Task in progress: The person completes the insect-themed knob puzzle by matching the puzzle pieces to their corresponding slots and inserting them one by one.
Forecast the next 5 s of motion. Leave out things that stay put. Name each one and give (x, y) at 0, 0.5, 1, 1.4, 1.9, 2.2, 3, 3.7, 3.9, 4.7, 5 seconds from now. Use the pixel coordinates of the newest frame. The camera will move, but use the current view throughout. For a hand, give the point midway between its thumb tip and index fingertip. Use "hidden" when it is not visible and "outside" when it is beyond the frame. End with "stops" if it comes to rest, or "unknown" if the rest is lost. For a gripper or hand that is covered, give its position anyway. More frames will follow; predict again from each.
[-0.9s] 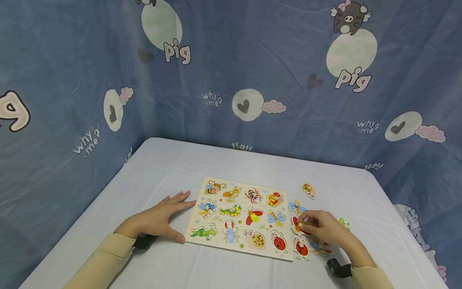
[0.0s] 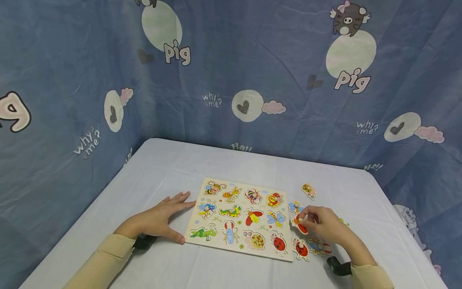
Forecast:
red-winged firefly puzzle piece: (300, 224) (295, 220) (284, 218) (273, 217) (260, 217) (254, 218) stops
right hand: (291, 221) (287, 216) (279, 213) (269, 213) (258, 214) (253, 214) (247, 216) stops

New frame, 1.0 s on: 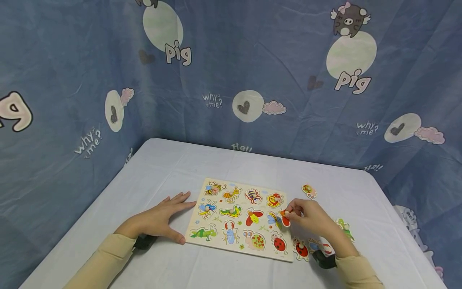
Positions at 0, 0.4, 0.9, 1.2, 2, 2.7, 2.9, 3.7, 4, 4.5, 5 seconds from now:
red-winged firefly puzzle piece: (284, 218) (274, 217) (261, 217) (255, 218) stops
right hand: (279, 214) (270, 213) (259, 214) (254, 214) (248, 216) (247, 215) (248, 215) (247, 216) (247, 216) (247, 216) (251, 210)

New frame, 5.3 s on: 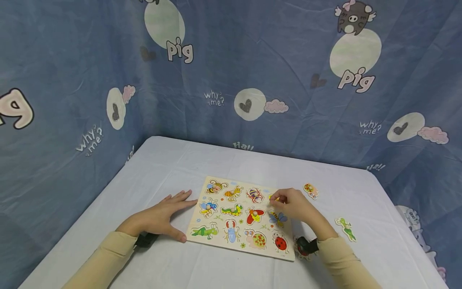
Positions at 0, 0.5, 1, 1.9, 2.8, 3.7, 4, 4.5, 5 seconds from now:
right hand: (264, 203) (284, 200) (288, 203) (289, 205) (295, 208) (297, 212) stops

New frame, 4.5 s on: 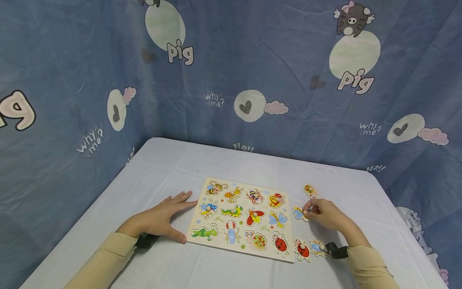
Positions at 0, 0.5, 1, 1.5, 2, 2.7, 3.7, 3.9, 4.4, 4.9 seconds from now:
blue-winged dragonfly puzzle piece: (301, 214) (302, 215) (299, 215) (292, 215) (285, 218) (279, 219) stops
right hand: (297, 213) (298, 214) (295, 215) (288, 216) (281, 217) (275, 218) (271, 219) stops

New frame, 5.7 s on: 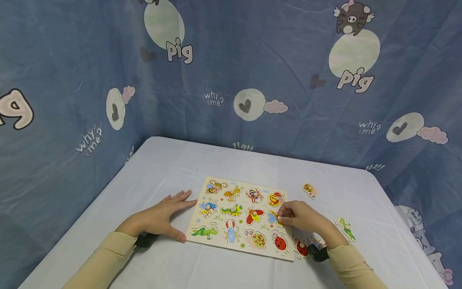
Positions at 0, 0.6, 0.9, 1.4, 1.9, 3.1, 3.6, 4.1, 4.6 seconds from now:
right hand: (271, 219) (284, 216) (297, 216) (321, 217) (331, 221) (336, 225) stops

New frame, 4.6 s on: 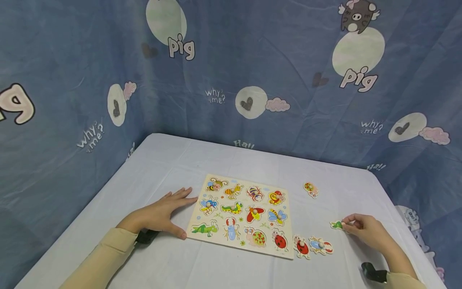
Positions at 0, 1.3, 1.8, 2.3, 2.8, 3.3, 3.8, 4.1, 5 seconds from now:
green mantis puzzle piece: (340, 225) (327, 218) (316, 214) (303, 211) (293, 210) (279, 210) (263, 212) (254, 213) (221, 223)
right hand: (334, 223) (321, 216) (310, 213) (298, 210) (287, 208) (275, 208) (259, 210) (251, 211) (220, 219)

